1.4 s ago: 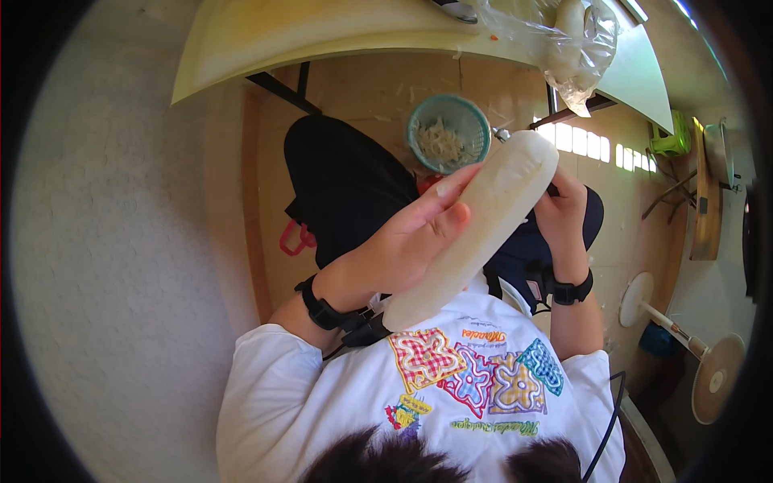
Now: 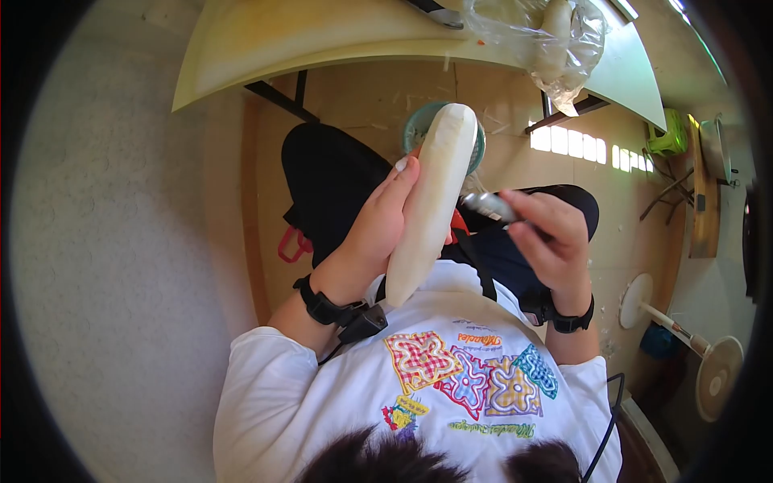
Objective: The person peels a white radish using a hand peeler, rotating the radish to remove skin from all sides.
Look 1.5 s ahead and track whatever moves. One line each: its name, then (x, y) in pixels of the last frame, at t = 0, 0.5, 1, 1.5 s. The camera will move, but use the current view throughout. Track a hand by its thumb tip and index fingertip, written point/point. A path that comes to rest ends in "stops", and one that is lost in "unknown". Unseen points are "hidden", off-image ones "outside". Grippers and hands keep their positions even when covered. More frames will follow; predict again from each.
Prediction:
long white radish: (432, 203) (439, 214) (429, 230) (430, 217)
metal hand peeler: (493, 208) (441, 267) (432, 270) (449, 214)
left hand: (413, 160)/(447, 165) (412, 176)/(441, 144) (402, 187)/(425, 148) (410, 176)/(426, 148)
right hand: (509, 221)/(503, 190) (474, 280)/(459, 271) (467, 281)/(448, 275) (476, 232)/(462, 212)

